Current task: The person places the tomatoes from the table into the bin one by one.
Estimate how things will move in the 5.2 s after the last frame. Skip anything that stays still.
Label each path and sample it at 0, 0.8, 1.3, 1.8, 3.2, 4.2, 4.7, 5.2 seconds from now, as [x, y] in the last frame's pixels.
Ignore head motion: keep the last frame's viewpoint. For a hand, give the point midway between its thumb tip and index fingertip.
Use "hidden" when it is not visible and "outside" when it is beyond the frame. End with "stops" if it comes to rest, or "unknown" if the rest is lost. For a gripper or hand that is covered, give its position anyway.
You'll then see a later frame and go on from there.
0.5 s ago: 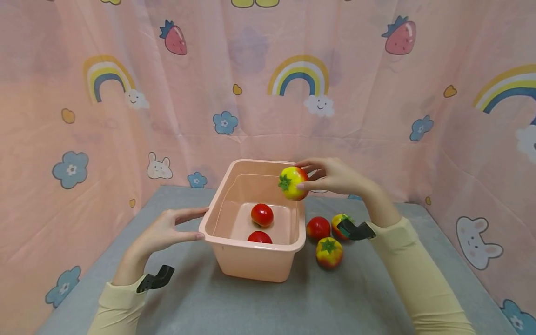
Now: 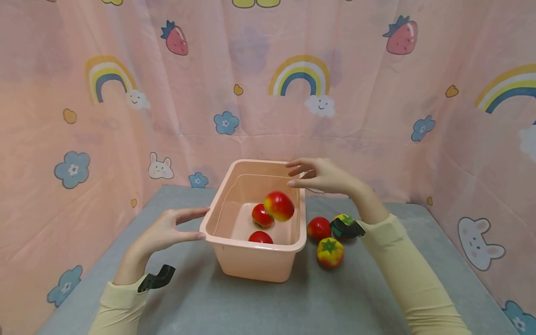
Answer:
red and yellow tomato: [279, 207] [276, 228] stops
right hand: [295, 178] [308, 185] [319, 192] [328, 201] [343, 225] [344, 240] [340, 244] [337, 246]

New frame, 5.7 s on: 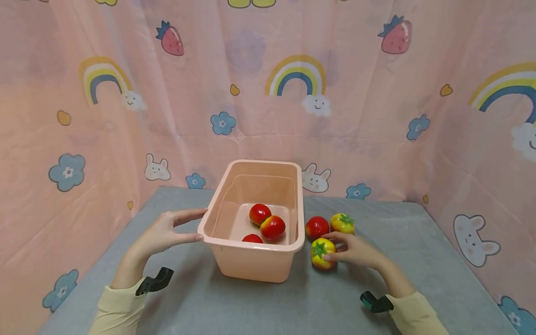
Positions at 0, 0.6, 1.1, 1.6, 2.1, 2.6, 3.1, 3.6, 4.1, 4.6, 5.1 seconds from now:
red and yellow tomato: [324, 254] [324, 254] [326, 253] [331, 250] [335, 247] [337, 240] [339, 234] [340, 227] [340, 222] [337, 215] [332, 211]
right hand: [330, 246] [330, 246] [333, 245] [337, 243] [341, 240] [344, 233] [345, 227] [346, 221] [346, 215] [343, 209] [337, 204]

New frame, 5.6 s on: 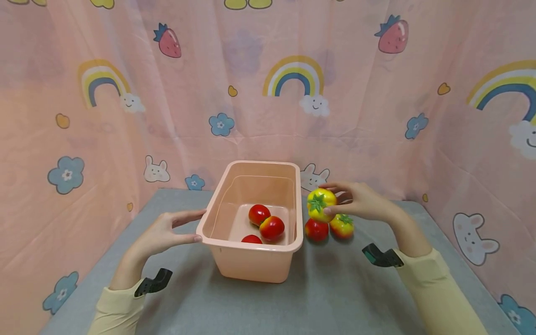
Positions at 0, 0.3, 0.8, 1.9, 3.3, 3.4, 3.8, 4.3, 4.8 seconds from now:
red and yellow tomato: [322, 205] [317, 203] [307, 197] [277, 189] hidden hidden hidden hidden hidden
right hand: [328, 200] [324, 198] [314, 192] [283, 185] [283, 187] [286, 188] [301, 190] [320, 192] [334, 198]

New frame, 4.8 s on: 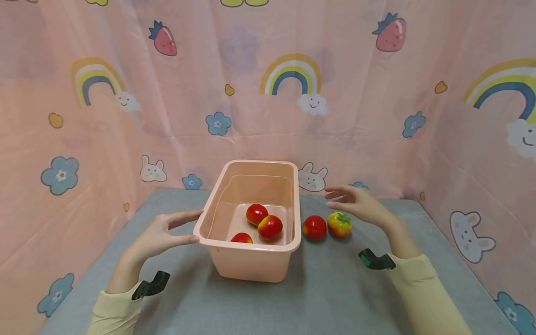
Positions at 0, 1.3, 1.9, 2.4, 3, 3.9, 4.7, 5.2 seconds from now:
red and yellow tomato: [339, 225] [339, 225] [339, 225] [339, 225] [340, 225] [341, 224] [350, 219] [351, 216]
right hand: [332, 198] [354, 209] [350, 215] [346, 218] unknown

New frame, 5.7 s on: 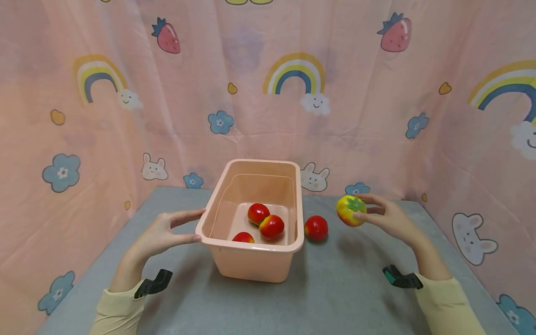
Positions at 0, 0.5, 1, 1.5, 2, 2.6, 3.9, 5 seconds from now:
red and yellow tomato: [352, 210] [342, 201] [330, 195] [313, 190] [294, 187] [276, 184] [238, 222] [238, 222]
right hand: [360, 204] [350, 196] [338, 189] [321, 184] [304, 182] [284, 180] [298, 182] [319, 193]

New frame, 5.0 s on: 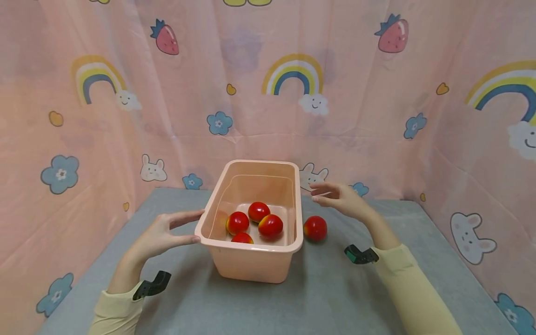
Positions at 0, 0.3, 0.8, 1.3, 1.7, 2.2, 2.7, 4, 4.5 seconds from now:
right hand: [318, 193] [324, 197] [328, 204] [331, 211] [330, 214] [325, 217] [318, 221] [311, 219] [317, 217]

